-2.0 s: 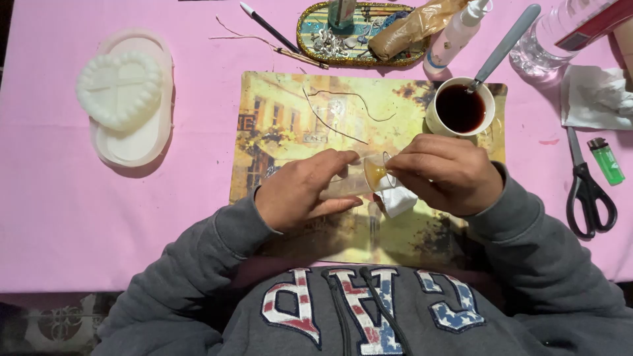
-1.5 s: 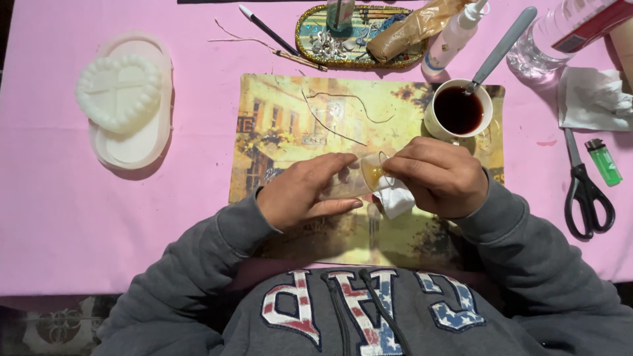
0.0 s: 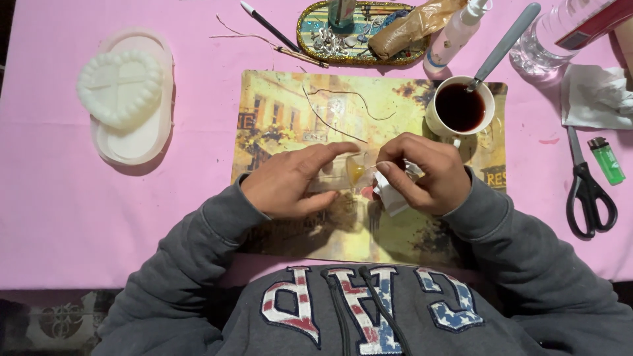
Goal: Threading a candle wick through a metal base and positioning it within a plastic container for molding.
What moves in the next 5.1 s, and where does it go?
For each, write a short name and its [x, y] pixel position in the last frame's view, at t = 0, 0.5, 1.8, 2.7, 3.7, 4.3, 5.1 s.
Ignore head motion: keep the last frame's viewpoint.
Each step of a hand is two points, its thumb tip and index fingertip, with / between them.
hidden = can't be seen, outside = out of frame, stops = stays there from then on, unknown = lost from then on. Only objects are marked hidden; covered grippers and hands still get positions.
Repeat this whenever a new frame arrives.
clear plastic tube candle mold: [324, 177] [317, 174] [286, 161] [288, 177] hidden [267, 185] [264, 193]
white candle wick string: [369, 169] [348, 170] [362, 180] [366, 186] [366, 243] [364, 185] [371, 210]
left hand: [333, 196]/[354, 147] [317, 187]/[320, 154] [342, 186]/[343, 181] [362, 194]/[351, 197] [346, 241]/[348, 238] [360, 189]/[352, 195] [365, 218]/[372, 210]
right hand: [384, 167]/[386, 162] [367, 175]/[364, 168] [381, 182]/[385, 174] [380, 204]/[373, 182] [392, 245]/[398, 238] [372, 191]/[372, 179] [382, 218]/[382, 210]

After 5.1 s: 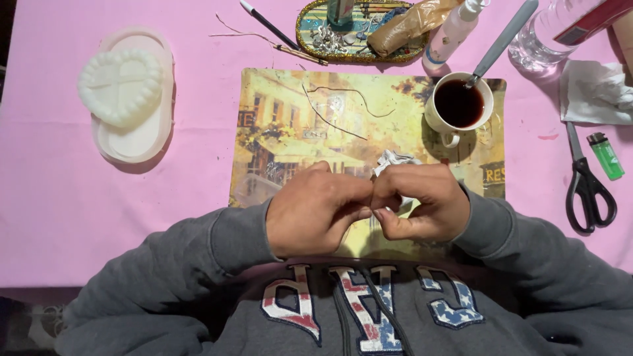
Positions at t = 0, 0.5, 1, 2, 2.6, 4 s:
clear plastic tube candle mold: [265, 191] [266, 209] [252, 197] hidden hidden [310, 276]
white candle wick string: [372, 208] [371, 232] [362, 191] hidden [383, 257] [346, 256]
left hand: [365, 215]/[373, 208] [364, 239]/[365, 231] [353, 201]/[343, 198] [376, 276]/[373, 262] [373, 267]/[367, 258] [372, 235]/[371, 251]
right hand: [383, 215]/[382, 207] [380, 242]/[384, 235] [391, 191]/[389, 186] [387, 272]/[393, 267] [398, 259]/[394, 246] [389, 243]/[388, 225]

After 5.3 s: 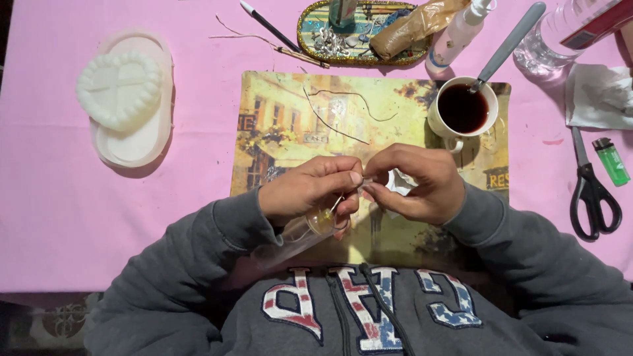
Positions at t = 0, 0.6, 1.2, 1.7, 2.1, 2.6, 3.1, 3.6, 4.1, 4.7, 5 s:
clear plastic tube candle mold: [297, 237] [295, 244] [303, 237] [309, 232] [303, 238] [296, 235] [302, 233] [302, 235] [300, 232] [303, 238] [305, 238]
white candle wick string: [340, 201] [349, 196] [363, 179] [364, 179] [365, 182] [357, 176] [361, 177] [363, 182] [357, 177] [363, 182] [365, 182]
left hand: [358, 172]/[357, 192] [358, 185]/[362, 199] [358, 182]/[352, 187] [357, 178]/[356, 192] [363, 184]/[357, 203] [349, 174]/[347, 193] [356, 177]/[352, 195] [357, 181]/[354, 198] [352, 176]/[352, 193] [361, 182]/[366, 199] [362, 181]/[364, 198]
right hand: [371, 190]/[371, 172] [391, 196]/[403, 189] [370, 186]/[375, 177] [371, 184]/[373, 167] [370, 191]/[375, 173] [401, 167]/[397, 164] [373, 178]/[374, 173] [374, 189]/[374, 173] [367, 186]/[369, 173] [365, 179]/[373, 177] [369, 175]/[375, 177]

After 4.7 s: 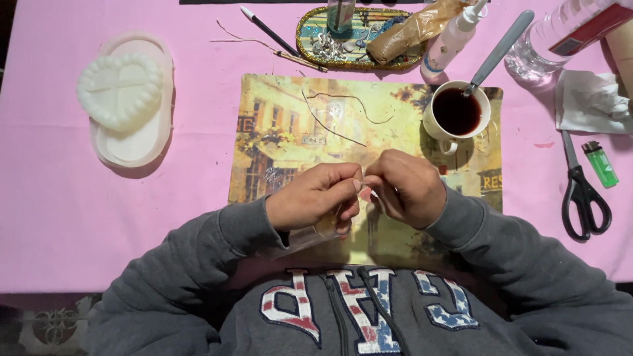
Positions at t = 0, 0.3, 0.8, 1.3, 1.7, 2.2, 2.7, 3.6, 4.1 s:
white candle wick string: [362, 183] [364, 182] [364, 175] [363, 183] [360, 173] [362, 179] [338, 198] stops
left hand: [360, 183]/[366, 200] [361, 182]/[364, 199] [356, 176]/[354, 196] [358, 182]/[363, 198] [352, 172]/[354, 192] [354, 179]/[359, 197] [355, 176]/[361, 197] stops
right hand: [365, 180]/[372, 178] [369, 176]/[374, 178] [390, 160]/[378, 157] [374, 189]/[372, 175] [388, 172]/[382, 165] [385, 170]/[385, 170] [372, 187]/[375, 172] [372, 177]/[377, 178] [371, 177]/[373, 176]

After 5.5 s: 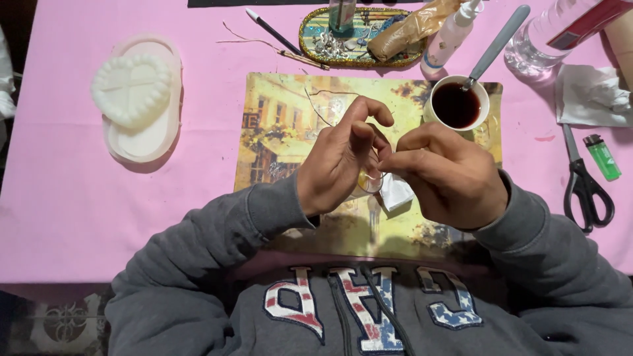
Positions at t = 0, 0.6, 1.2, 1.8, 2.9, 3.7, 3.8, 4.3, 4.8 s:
clear plastic tube candle mold: [361, 183] [361, 184] [359, 185] [356, 186] [354, 186] [346, 173] [346, 177] [347, 248] [350, 252]
left hand: [363, 135]/[387, 122] [373, 133]/[381, 124] [372, 132]/[376, 126] [368, 131]/[372, 125] [364, 128]/[370, 123] [337, 115]/[350, 107] [319, 118]/[350, 120] [347, 233]/[350, 195] [352, 241]/[361, 209]
right hand: [398, 170]/[386, 160] [385, 181]/[377, 169] [376, 184]/[369, 170] [371, 177]/[369, 166] [371, 172]/[367, 150] [341, 198]/[356, 156] [341, 202]/[355, 162] [360, 226]/[362, 189] [391, 195]/[384, 167]

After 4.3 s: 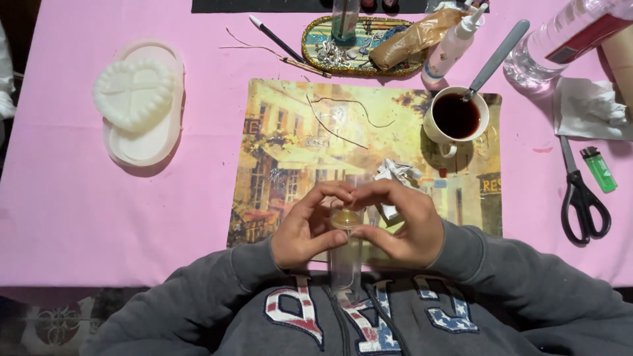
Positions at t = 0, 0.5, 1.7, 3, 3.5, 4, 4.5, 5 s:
clear plastic tube candle mold: [345, 252] [348, 256] [345, 256] [346, 230] [345, 226] stops
small white putty lump: hidden hidden hidden [390, 157] [379, 157] [387, 139] [381, 158] [382, 152]
left hand: [345, 237]/[348, 200] [350, 245]/[359, 214] [343, 245]/[354, 214] [348, 221]/[354, 188] [354, 219]/[362, 186] [352, 207]/[358, 176] stops
right hand: [357, 231]/[360, 194] [389, 200]/[382, 173] [361, 49]/[358, 43] [396, 154]/[392, 158] [387, 154]/[376, 156] [394, 137]/[377, 145] [385, 152]/[376, 165] [385, 149]/[369, 161]

